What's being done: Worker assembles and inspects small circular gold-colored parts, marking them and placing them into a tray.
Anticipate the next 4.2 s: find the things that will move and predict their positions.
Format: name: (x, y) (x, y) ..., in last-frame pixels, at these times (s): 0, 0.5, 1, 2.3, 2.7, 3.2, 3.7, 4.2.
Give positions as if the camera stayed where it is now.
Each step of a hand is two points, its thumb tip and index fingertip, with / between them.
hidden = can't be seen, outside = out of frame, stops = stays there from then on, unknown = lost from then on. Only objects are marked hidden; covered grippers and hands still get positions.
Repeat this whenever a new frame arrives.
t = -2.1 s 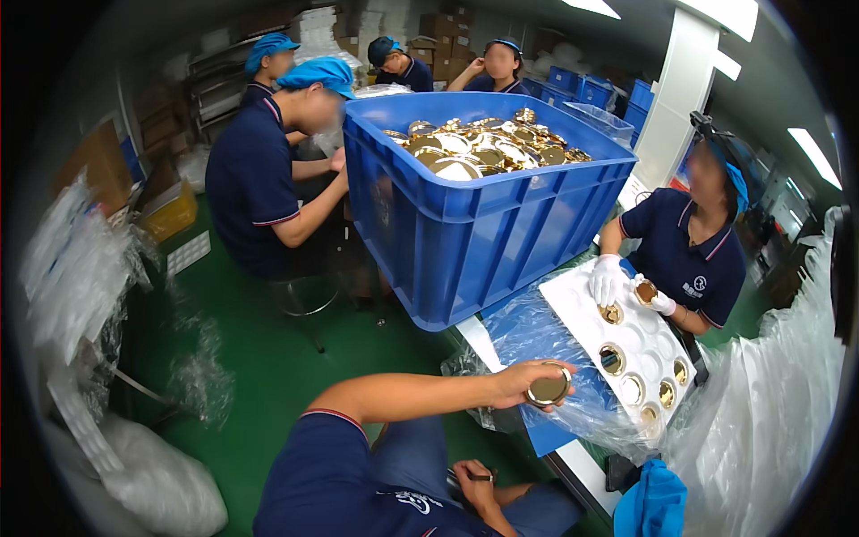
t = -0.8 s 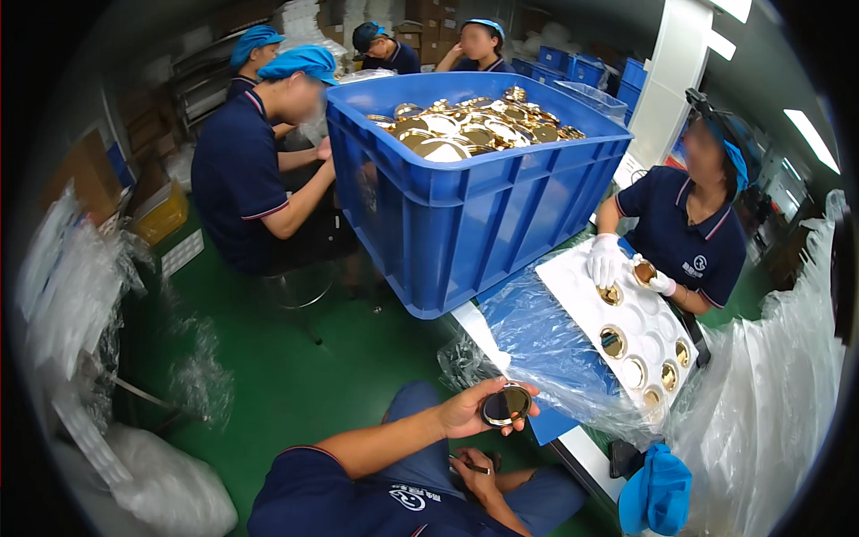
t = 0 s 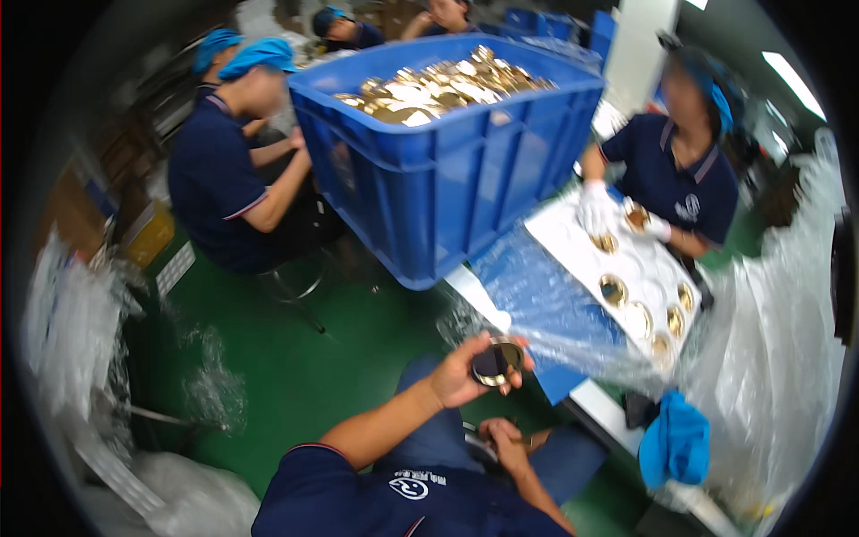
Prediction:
round gold lid: (497, 362) (478, 358) (489, 368) (484, 356) (483, 358) (487, 359) (482, 358) (489, 363)
slim metal utility knife: (481, 434) (586, 416) (605, 405) (597, 407) (593, 416) (586, 424) (574, 429) (571, 436)
left hand: (481, 329)/(524, 343) (465, 324)/(504, 336) (479, 335)/(515, 350) (476, 327)/(515, 329) stops
right hand: (491, 424)/(482, 425) (550, 401)/(561, 393) (586, 396)/(588, 395) (613, 391)/(595, 391) (598, 404)/(589, 398) (582, 412)/(576, 405) (573, 417)/(559, 412) (566, 423)/(557, 418)

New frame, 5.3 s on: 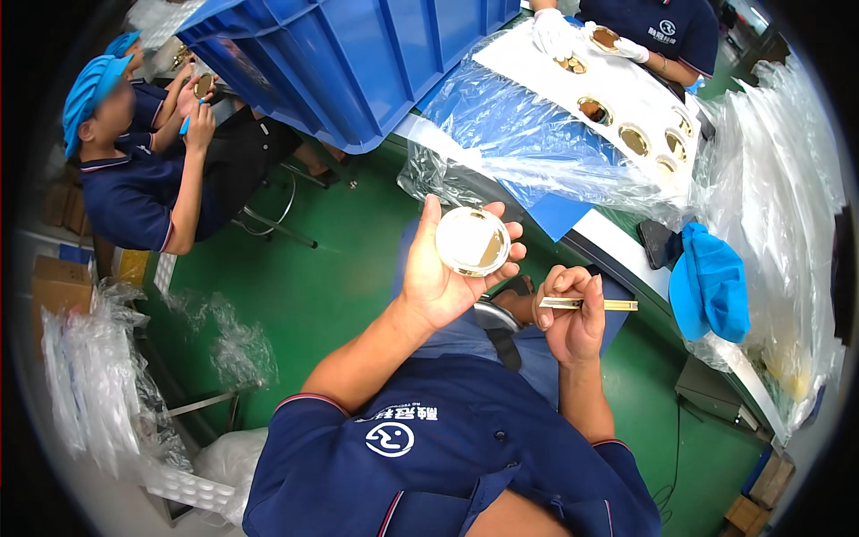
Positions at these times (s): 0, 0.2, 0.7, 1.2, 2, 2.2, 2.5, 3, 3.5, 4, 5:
round gold lid: (472, 242) (471, 243) (474, 241) (469, 240) (470, 242) (471, 247) (476, 249) (476, 245) (483, 249) (482, 254) (494, 257)
slim metal utility knife: (588, 303) (589, 304) (587, 299) (584, 295) (578, 288) (573, 285) (564, 283) (569, 283) (565, 291) (550, 316) (547, 334)
left hand: (427, 197)/(499, 206) (429, 197)/(503, 208) (436, 194)/(504, 202) (453, 244)/(488, 194) (444, 198)/(500, 214) (448, 205)/(497, 221) (458, 210)/(494, 214) (455, 205)/(501, 210) (472, 218)/(511, 218) (478, 228)/(513, 228) (492, 250)/(523, 231)
right hand: (599, 277)/(562, 287) (601, 276)/(563, 288) (602, 272)/(562, 289) (590, 272)/(552, 291) (592, 262)/(556, 278) (585, 261)/(549, 273) (574, 258)/(531, 268) (561, 262)/(546, 255) (525, 270)/(540, 263) (507, 280)/(530, 289) (501, 286)/(521, 299)

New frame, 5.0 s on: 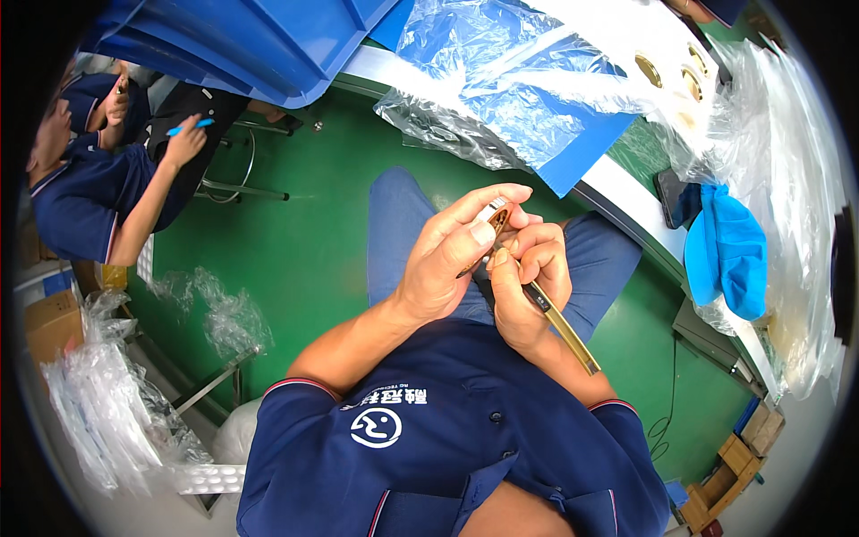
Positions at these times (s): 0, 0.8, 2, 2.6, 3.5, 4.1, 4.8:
slim metal utility knife: (553, 314) (553, 312) (548, 315) (553, 311) (555, 303) (557, 293) (568, 296)
left hand: (487, 226)/(524, 190) (494, 225)/(528, 192) (502, 221)/(535, 193) (501, 223)/(533, 194) (496, 209)/(531, 189) (484, 202)/(525, 185) (462, 200)/(520, 171)
right hand: (496, 254)/(522, 273) (498, 253)/(524, 276) (504, 250)/(520, 276) (505, 250)/(523, 274) (506, 249)/(529, 271) (509, 251)/(534, 271) (521, 252)/(547, 266)

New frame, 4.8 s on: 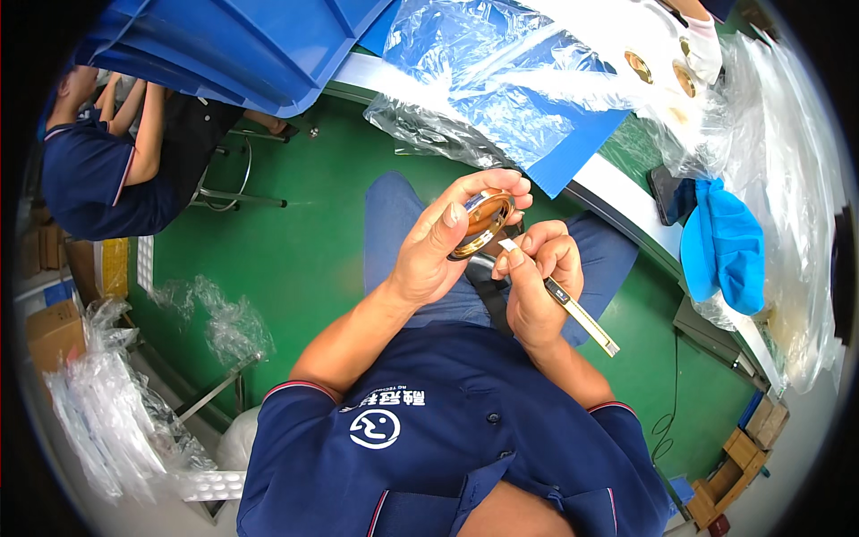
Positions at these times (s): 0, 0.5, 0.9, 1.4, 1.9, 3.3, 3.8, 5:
slim metal utility knife: (561, 297) (557, 296) (553, 298) (549, 296) (548, 296) (540, 309) stops
left hand: (451, 204)/(510, 173) (460, 207)/(511, 176) (470, 215)/(519, 188) (476, 208)/(523, 190) (463, 199)/(514, 186) (486, 222)/(526, 210) (481, 227)/(524, 212) (479, 228)/(524, 208)
right hand: (513, 254)/(539, 267) (508, 257)/(536, 267) (504, 256)/(533, 267) (499, 250)/(527, 261) (497, 249)/(523, 261) (492, 257)/(517, 274) stops

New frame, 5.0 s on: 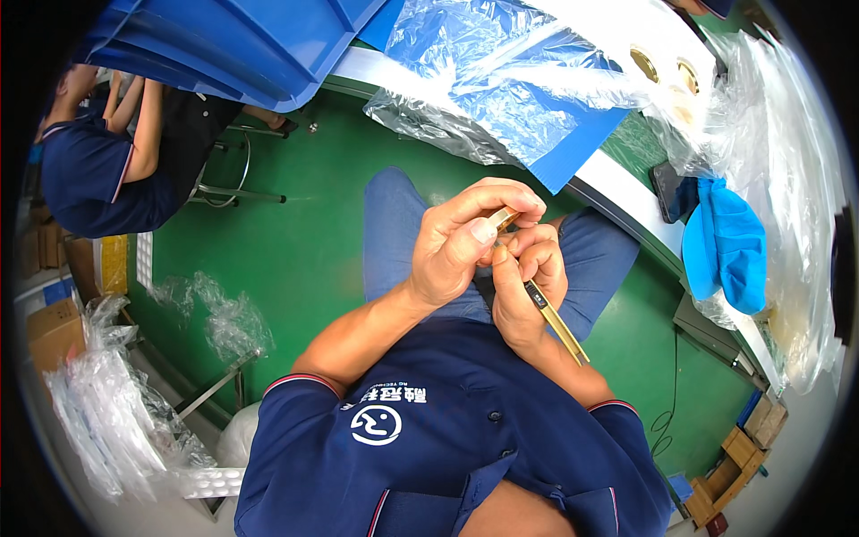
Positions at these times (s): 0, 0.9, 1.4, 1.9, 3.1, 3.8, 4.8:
round gold lid: (498, 223) (498, 222) (485, 212) (478, 201) (493, 223) (495, 224) (502, 219)
slim metal utility knife: (544, 305) (541, 301) (561, 290) (554, 298) (547, 299) (544, 299) (554, 298)
left hand: (480, 224)/(525, 204) (475, 219)/(521, 203) (432, 180)/(507, 170) (413, 157)/(491, 158) (474, 198)/(525, 192) (484, 205)/(527, 198) (484, 214)/(532, 207)
right hand: (497, 254)/(521, 272) (496, 254)/(520, 271) (519, 246)/(543, 263) (505, 257)/(532, 272) (498, 247)/(523, 263) stops

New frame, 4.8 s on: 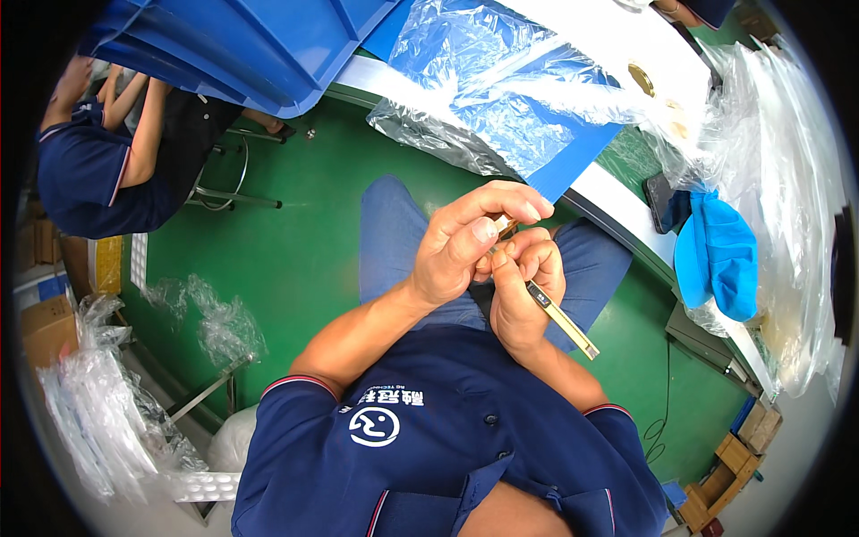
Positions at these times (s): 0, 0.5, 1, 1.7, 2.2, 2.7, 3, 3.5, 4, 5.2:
round gold lid: (501, 227) (499, 223) (492, 222) (471, 214) (476, 220) (481, 226) (473, 219) (444, 196) (458, 161) (454, 155)
slim metal utility knife: (549, 305) (551, 298) (542, 282) (548, 282) (498, 299) (536, 272) (559, 273) (504, 272) (517, 275) (522, 276)
left hand: (483, 222)/(529, 216) (482, 220)/(527, 214) (466, 214)/(508, 209) (475, 224)/(490, 204) (490, 211)/(509, 199) (482, 228)/(510, 214) (486, 235)/(502, 202) (402, 152)/(469, 144) (403, 111)/(483, 96) (383, 122)/(469, 75)
right hand: (499, 254)/(523, 270) (500, 246)/(523, 264) (488, 244)/(509, 255) (498, 246)/(504, 253) (481, 251)/(483, 220) (472, 276)/(453, 250) (500, 272)/(498, 261) (480, 258)/(473, 252) (489, 248)/(480, 241) (493, 248)/(485, 243)

